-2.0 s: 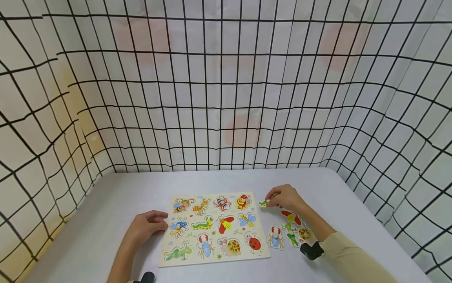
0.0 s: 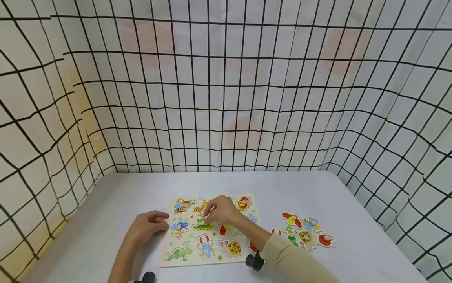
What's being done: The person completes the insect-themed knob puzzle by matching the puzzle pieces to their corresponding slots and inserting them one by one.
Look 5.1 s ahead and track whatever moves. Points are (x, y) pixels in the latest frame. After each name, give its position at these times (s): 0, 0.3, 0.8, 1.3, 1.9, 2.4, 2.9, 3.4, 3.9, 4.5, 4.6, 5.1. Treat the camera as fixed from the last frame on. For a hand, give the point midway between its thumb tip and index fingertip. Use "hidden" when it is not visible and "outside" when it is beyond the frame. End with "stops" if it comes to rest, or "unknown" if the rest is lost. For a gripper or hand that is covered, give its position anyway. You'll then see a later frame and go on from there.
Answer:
right hand: (208, 220) (206, 224) (204, 226) (204, 227) (205, 227) (210, 222) (231, 213) (254, 208) (277, 206) (293, 212) (294, 214) (294, 217)

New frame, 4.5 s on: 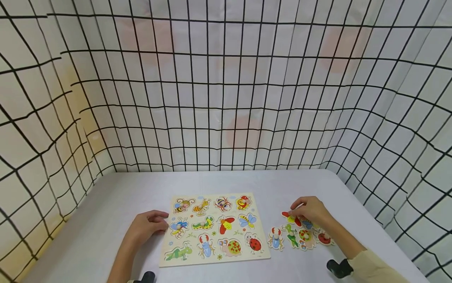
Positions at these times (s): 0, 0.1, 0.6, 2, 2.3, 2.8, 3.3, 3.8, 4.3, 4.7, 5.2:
red-winged yellow insect puzzle piece: (292, 219) (292, 218) (291, 219) (291, 218) (288, 216) (281, 213) (268, 210) (250, 212) (234, 220) (227, 224) (226, 225)
right hand: (293, 211) (293, 212) (294, 215) (294, 215) (292, 213) (282, 211) (269, 208) (251, 211) (236, 218) (230, 222) (228, 223)

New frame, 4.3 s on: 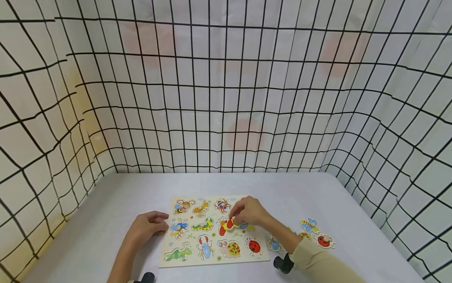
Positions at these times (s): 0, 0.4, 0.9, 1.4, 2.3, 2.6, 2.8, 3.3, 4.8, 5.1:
red-winged yellow insect puzzle piece: (233, 221) (227, 225) stops
right hand: (235, 219) (230, 223) (228, 224) (227, 225) (227, 224) (231, 218) (235, 216) (249, 211) (308, 215) (312, 220)

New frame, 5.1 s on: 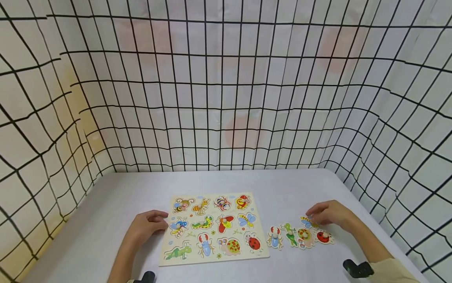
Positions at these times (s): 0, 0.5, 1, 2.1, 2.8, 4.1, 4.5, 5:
blue-winged dragonfly puzzle piece: (309, 222) (309, 221) (309, 222) (309, 222) (299, 214) (255, 215) (247, 219) (246, 219)
right hand: (312, 217) (312, 220) (312, 220) (313, 219) (303, 213) (259, 214) (251, 218) (249, 219)

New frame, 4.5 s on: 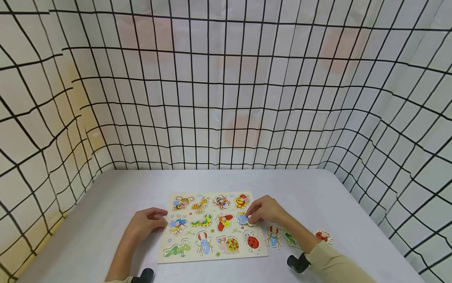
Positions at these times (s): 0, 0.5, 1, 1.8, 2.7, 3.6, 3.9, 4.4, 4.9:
right hand: (251, 217) (248, 218) (248, 219) (248, 219) (248, 219) (271, 217) (278, 220) (287, 226) (290, 231)

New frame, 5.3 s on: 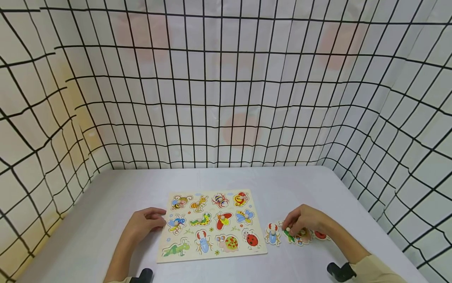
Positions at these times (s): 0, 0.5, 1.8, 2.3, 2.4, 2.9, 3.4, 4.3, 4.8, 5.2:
green grasshopper puzzle piece: (289, 233) (289, 233) (274, 224) (253, 218) (248, 218) (227, 221) (210, 226) (183, 243) (174, 248) (173, 249)
right hand: (289, 230) (289, 230) (277, 218) (258, 215) (254, 215) (234, 219) (216, 224) (191, 239) (181, 245) (178, 246)

